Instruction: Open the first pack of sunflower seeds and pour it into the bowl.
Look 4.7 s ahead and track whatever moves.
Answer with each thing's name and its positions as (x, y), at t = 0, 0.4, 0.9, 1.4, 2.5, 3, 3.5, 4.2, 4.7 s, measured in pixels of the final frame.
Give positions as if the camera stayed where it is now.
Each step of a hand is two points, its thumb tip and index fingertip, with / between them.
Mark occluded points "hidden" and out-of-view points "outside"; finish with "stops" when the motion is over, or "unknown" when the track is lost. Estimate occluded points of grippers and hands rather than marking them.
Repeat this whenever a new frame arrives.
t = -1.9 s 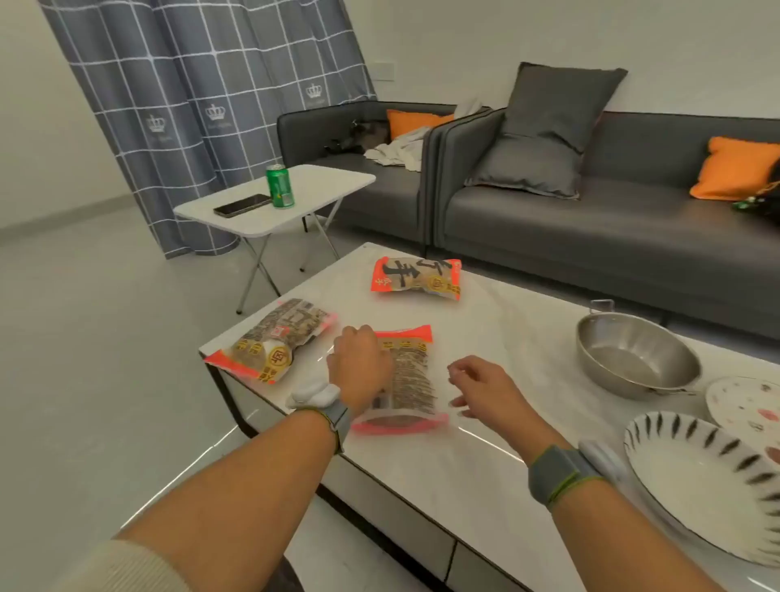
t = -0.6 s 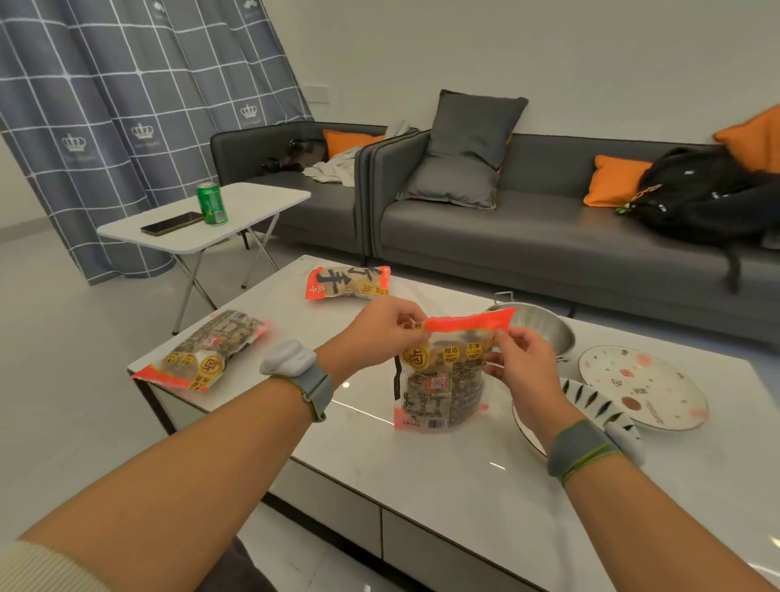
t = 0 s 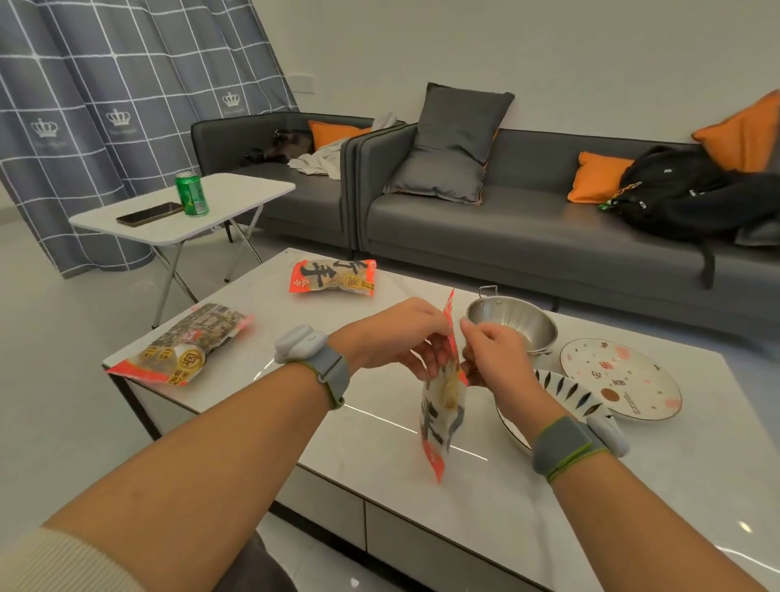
orange-edged sunflower seed bag: (442, 393) (442, 396) (440, 393) (438, 389) (417, 383) (419, 391) (421, 314) (434, 332) (458, 352)
left hand: (447, 328)/(444, 351) (451, 335)/(452, 356) (449, 335)/(456, 349) (437, 329)/(440, 348) (405, 314)/(413, 325) (423, 302)/(426, 324) (382, 318)/(419, 379) (394, 326)/(415, 323) (428, 333)/(450, 330)
right hand: (464, 320)/(465, 346) (452, 324)/(457, 354) (455, 324)/(455, 351) (460, 337)/(455, 354) (449, 379)/(464, 389) (451, 388)/(474, 417) (441, 308)/(447, 340) (494, 356)/(474, 348) (611, 438)/(616, 432)

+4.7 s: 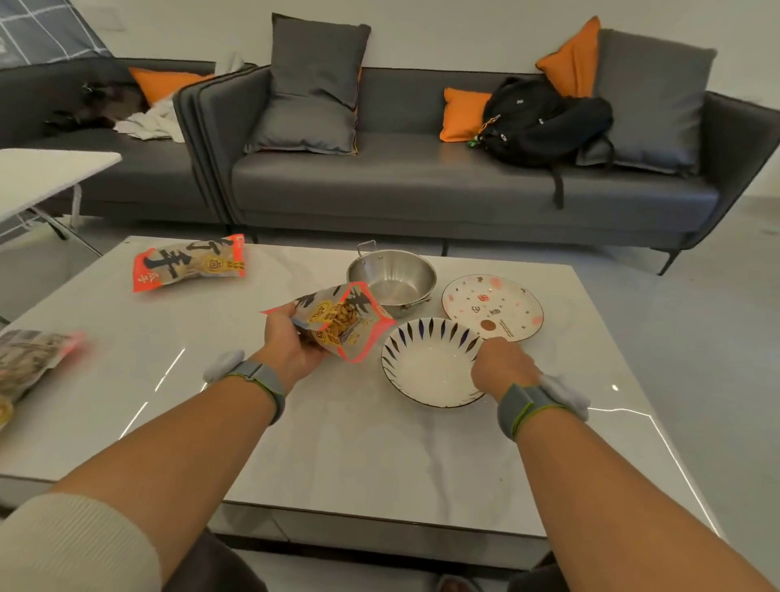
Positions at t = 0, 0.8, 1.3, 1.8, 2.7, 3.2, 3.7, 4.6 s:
orange-edged sunflower seed bag: (338, 321) (226, 326) (227, 325) (265, 313) (260, 308) (255, 304) (258, 300) (262, 292)
white bowl with dark striped rim: (435, 361) (287, 378) (277, 380) stops
left hand: (301, 308)/(325, 299) (166, 309)/(205, 301) (175, 305)/(213, 297) (232, 305)/(249, 297) (229, 315)/(243, 306) (231, 340)/(242, 313) (233, 326)/(245, 299) (233, 310)/(251, 301)
right hand: (487, 368)/(492, 360) (340, 389)/(342, 383) (295, 297)/(291, 311) (305, 323)/(290, 316) (301, 329)/(290, 302) (302, 328)/(292, 297) (302, 326)/(292, 297) (305, 321)/(293, 292)

